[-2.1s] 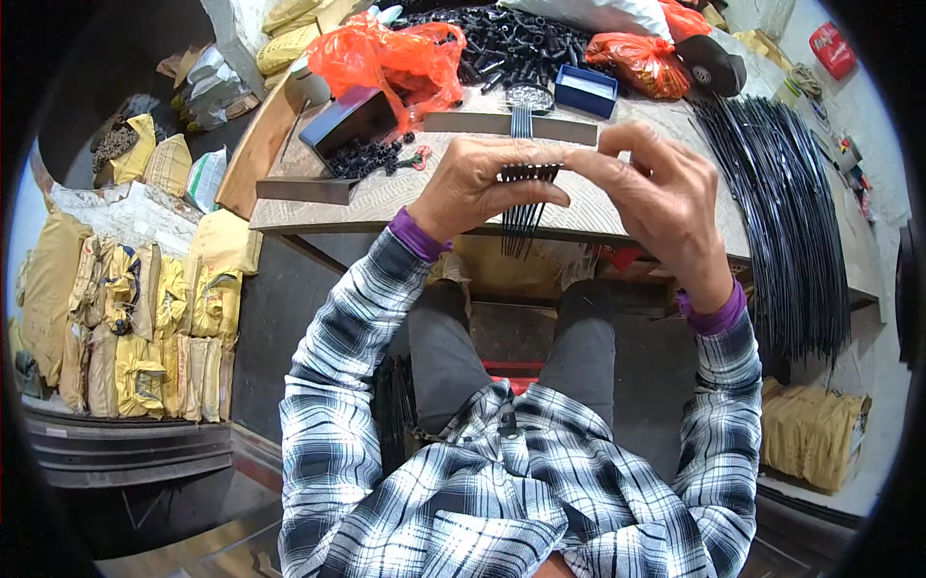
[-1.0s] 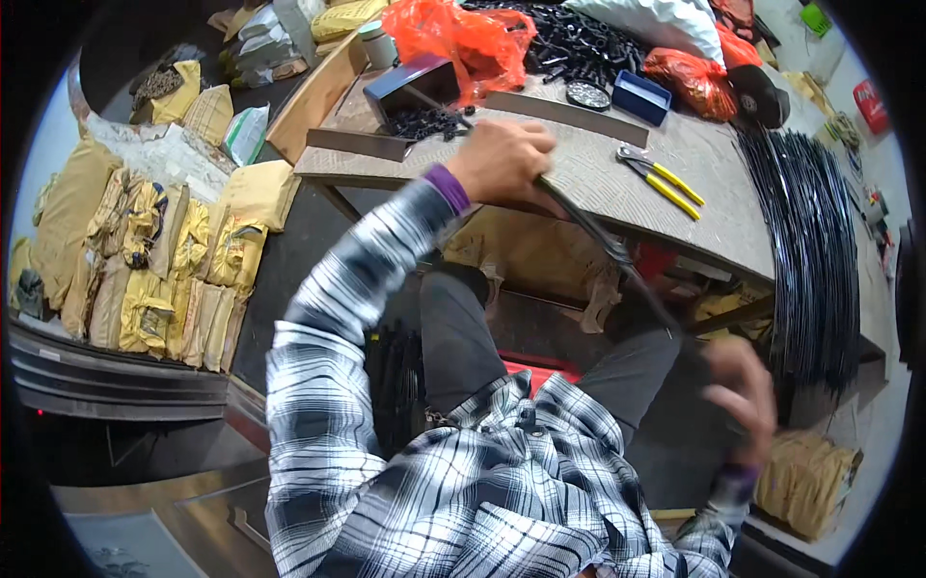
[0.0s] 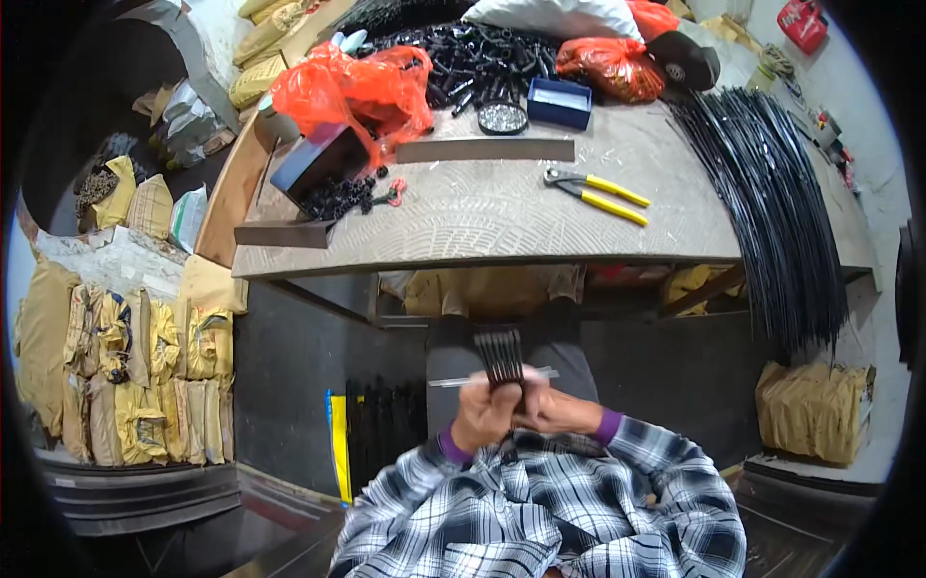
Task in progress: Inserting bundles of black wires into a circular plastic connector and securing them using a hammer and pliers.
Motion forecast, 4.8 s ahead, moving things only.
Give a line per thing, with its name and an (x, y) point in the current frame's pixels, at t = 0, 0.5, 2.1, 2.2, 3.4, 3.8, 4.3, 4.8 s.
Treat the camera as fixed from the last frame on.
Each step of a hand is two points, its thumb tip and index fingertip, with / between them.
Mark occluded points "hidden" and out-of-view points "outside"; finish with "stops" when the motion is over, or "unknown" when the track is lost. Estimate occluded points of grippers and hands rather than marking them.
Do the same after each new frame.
bundle of long black wire ribs: (505, 397) (506, 402) (486, 409) (485, 409) (528, 429) stops
notched black plastic connector: hidden hidden (407, 160) (414, 183) (519, 303) (523, 304) (528, 309) (527, 321)
black plastic tubular sleeve: hidden hidden (444, 148) (450, 169) (549, 285) (548, 288) stops
left hand: (515, 384)/(533, 369) (503, 315)/(518, 325) (454, 312)/(485, 316) (448, 311)/(483, 312) (530, 355)/(515, 319) (536, 354)/(520, 318) (538, 347)/(526, 319) (538, 345)/(527, 330)
right hand: (517, 419)/(510, 409) (476, 152)/(455, 151) (404, 155)/(401, 144) (414, 173)/(409, 164) (519, 278)/(513, 280) (516, 281)/(519, 282) (513, 285)/(534, 290) (511, 304)/(539, 299)

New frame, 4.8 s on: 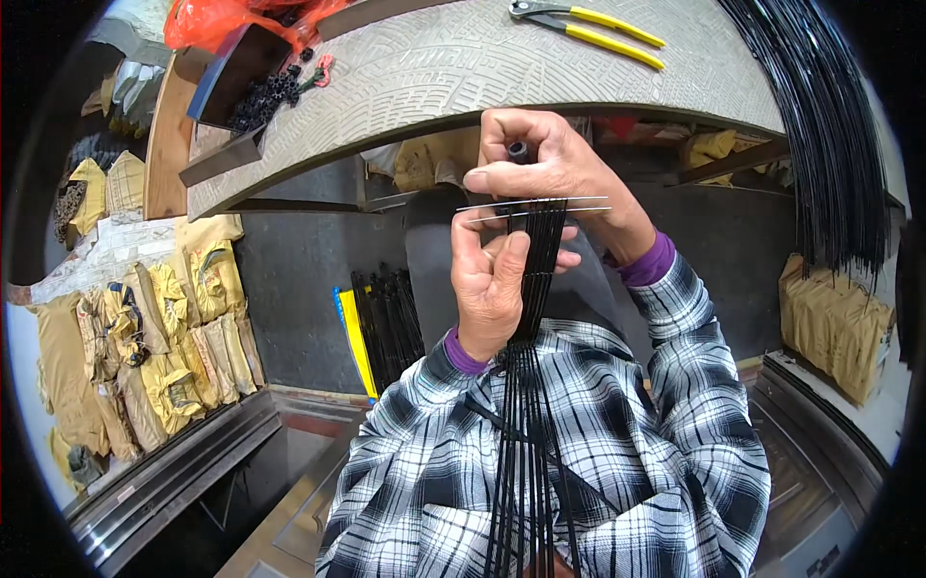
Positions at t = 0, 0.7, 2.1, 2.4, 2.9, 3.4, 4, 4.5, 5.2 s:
bundle of long black wire ribs: (522, 347) (517, 344) (504, 359) (502, 357) (497, 358) (495, 356) (483, 351) stops
notched black plastic connector: (503, 202) (474, 196) (449, 207) (446, 210) (447, 212) (438, 214) (465, 191) (461, 194) (451, 200)
black plastic tubular sleeve: (521, 159) (582, 216) (540, 250) (525, 246) (520, 243) (508, 238) (422, 141) (426, 150) (435, 178)
left hand: (521, 235)/(507, 212) (497, 234)/(467, 203) (447, 239)/(446, 201) (444, 234)/(451, 209) (444, 238)/(447, 212) (437, 243)/(436, 215) (458, 219)/(455, 198) stops
right hand: (475, 182)/(517, 170) (548, 179)/(523, 169) (483, 248)/(481, 238) (469, 255)/(469, 247) (470, 253)/(462, 248) (459, 250)/(459, 246) (400, 152)/(385, 131) (428, 169)/(393, 127) (440, 169)/(395, 121)

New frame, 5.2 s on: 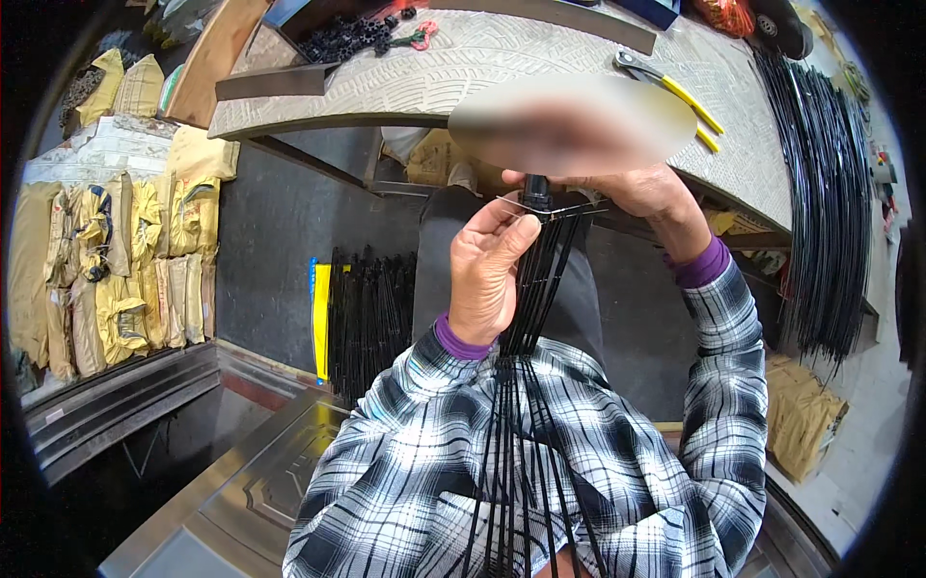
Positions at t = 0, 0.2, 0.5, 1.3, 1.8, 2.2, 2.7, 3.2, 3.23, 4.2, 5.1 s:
bundle of long black wire ribs: (515, 354) (517, 355) (520, 355) (520, 352) (523, 354) (519, 351) (527, 369) (527, 369) (527, 369) (526, 372) (493, 271)
notched black plastic connector: (537, 204) (539, 203) (539, 204) (526, 196) (524, 201) (502, 203) (471, 221) (457, 229) (456, 229) (452, 242) (504, 179)
black plastic tubular sleeve: (537, 179) (540, 179) (540, 176) (533, 151) (529, 159) (502, 161) (459, 178) (438, 184) (438, 183) (432, 195) (493, 129)
left hand: (532, 222)/(530, 196) (535, 223)/(534, 195) (534, 225)/(527, 192) (521, 215)/(514, 188) (523, 222)/(515, 194) (493, 223)/(497, 196) (456, 244)/(477, 211) (441, 246)/(464, 211) (443, 247)/(466, 212) (437, 257)/(459, 221) (510, 289)/(458, 197)
right hand: (550, 173)/(513, 113) (542, 172)/(520, 119) (524, 181)/(515, 134) (506, 164)/(540, 133) (502, 174)/(532, 139) (517, 228)/(572, 138) (484, 243)/(522, 206) (490, 248)/(490, 254) (488, 250)/(488, 254) (478, 270)/(477, 256) (505, 202)/(509, 182)

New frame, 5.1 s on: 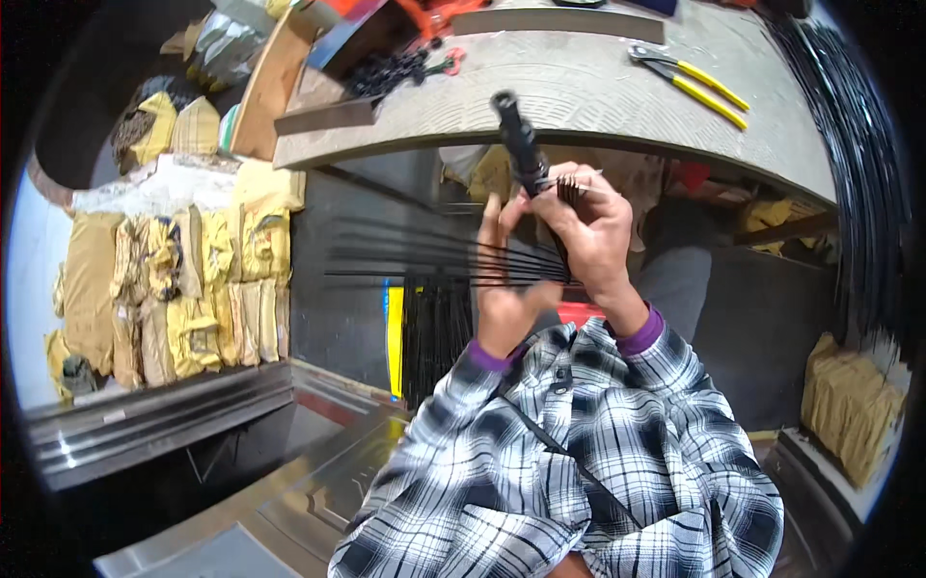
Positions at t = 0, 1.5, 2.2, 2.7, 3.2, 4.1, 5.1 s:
bundle of long black wire ribs: (535, 264) (461, 288) (453, 287) (456, 296) (452, 296) (449, 308) (471, 278)
notched black plastic connector: (535, 179) (454, 247) (446, 251) (460, 259) (457, 271) (452, 282) (477, 257)
black plastic tubular sleeve: (518, 136) (420, 226) (413, 230) (423, 239) (420, 255) (416, 269) (444, 243)
left hand: (551, 279)/(499, 201) (454, 254)/(447, 231) (444, 263)/(440, 245) (451, 269)/(454, 239) (441, 287)/(458, 251) (443, 302)/(470, 266) (507, 251)/(480, 220)
right hand: (539, 200)/(540, 182) (480, 268)/(488, 255) (476, 270)/(483, 265) (478, 275)/(483, 264) (478, 286)/(483, 270) (479, 299)/(495, 284) (576, 190)/(573, 177)

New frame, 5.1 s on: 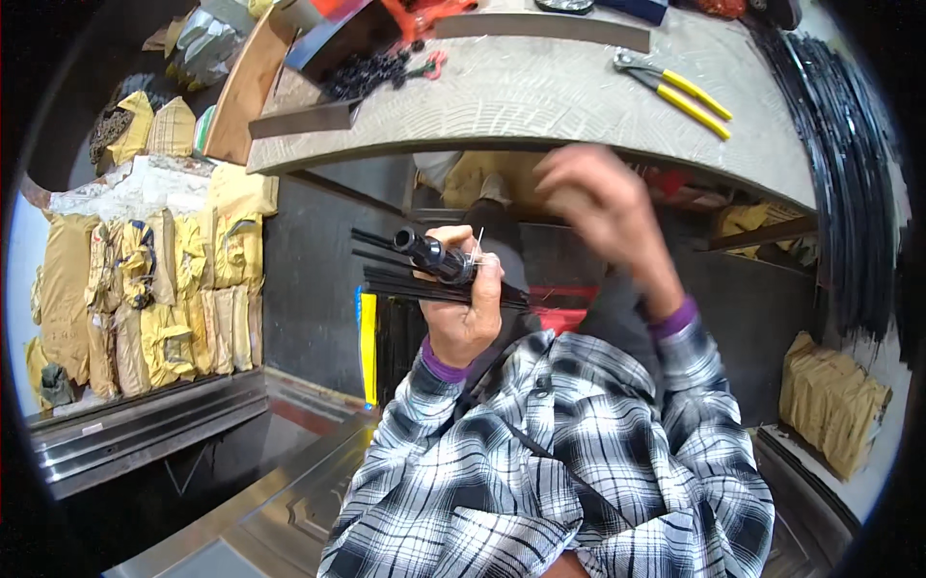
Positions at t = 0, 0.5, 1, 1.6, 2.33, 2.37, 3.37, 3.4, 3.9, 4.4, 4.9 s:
bundle of long black wire ribs: (451, 289) (479, 291) (516, 334) (500, 313) (522, 366) (515, 362) (510, 350) (510, 348) (492, 322) (450, 319) (443, 314)
notched black plastic connector: (459, 267) (509, 278) (527, 319) (512, 301) (545, 348) (535, 338) (526, 329) (526, 325) (514, 305) (480, 297) (470, 293)
black plastic tubular sleeve: (424, 251) (498, 260) (540, 312) (517, 293) (560, 352) (550, 341) (537, 327) (535, 322) (511, 294) (453, 292) (435, 287)
yellow-handled pliers: (671, 88) (689, 78) (618, 281) (605, 287) (627, 365) (619, 356) (615, 320) (616, 314) (595, 296) (574, 262) (562, 284)
left hand: (490, 260)/(462, 228) (537, 276)/(525, 268) (558, 327)/(541, 283) (534, 306)/(521, 275) (562, 390)/(586, 327) (564, 382)/(580, 318) (571, 367)/(571, 302) (572, 364)/(571, 298) (567, 336)/(545, 274) (516, 300)/(480, 221) (498, 291)/(455, 215)
right hand: (561, 198)/(559, 184) (685, 87)/(695, 89) (643, 257)/(601, 226) (625, 253)/(608, 236) (655, 398)/(623, 351) (646, 388)/(625, 327) (655, 339)/(630, 300) (656, 330)/(631, 293) (634, 315)/(612, 285) (605, 261)/(575, 231) (569, 280)/(554, 258)

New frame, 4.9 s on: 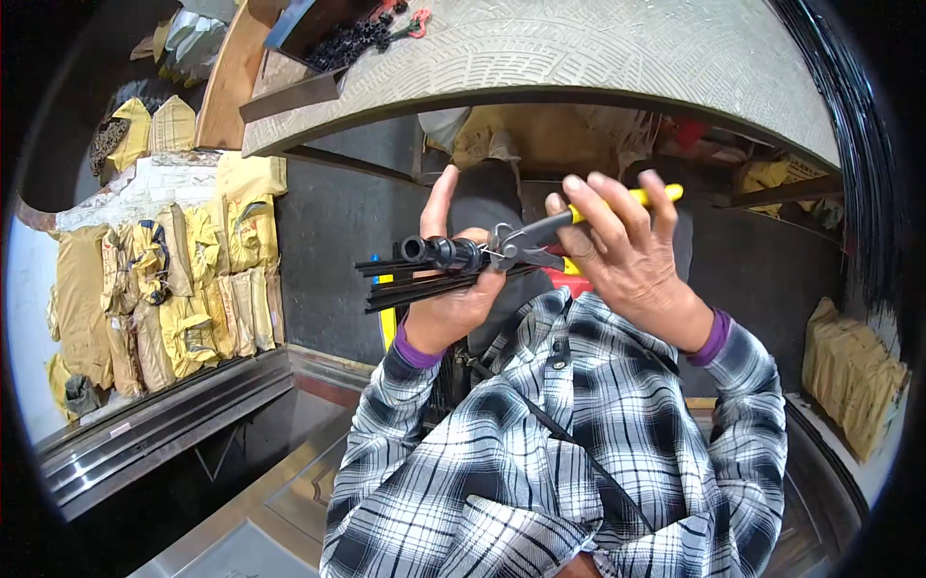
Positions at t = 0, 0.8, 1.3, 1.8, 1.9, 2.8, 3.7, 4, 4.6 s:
bundle of long black wire ribs: (441, 280) (444, 305) (438, 283) (432, 229) (424, 215) (406, 216) (432, 215) (421, 217) (450, 298)
notched black plastic connector: (469, 256) (489, 281) (481, 256) (482, 221) (473, 210) (438, 197) (460, 194) (445, 187) (486, 255)
black plastic tubular sleeve: (431, 251) (462, 288) (457, 249) (473, 186) (461, 169) (419, 169) (452, 185) (431, 180) (498, 229)
yellow-handled pliers: (567, 240) (599, 299) (578, 242) (585, 262) (561, 271) (546, 215) outside outside (610, 166)
left hand: (500, 252)/(445, 173) (523, 342)/(544, 255) (515, 282)/(512, 220) (436, 229)/(520, 207) (418, 212)/(513, 209) (414, 208)/(477, 189) (433, 195)/(487, 173) (420, 191)/(465, 163) (466, 276)/(514, 235)
right hand: (576, 235)/(556, 212) (659, 323)/(597, 265) (637, 254)/(603, 223) (622, 289)/(626, 300) (582, 295)/(578, 310) (566, 243)/(527, 177) outside outside (515, 262)/(521, 241)

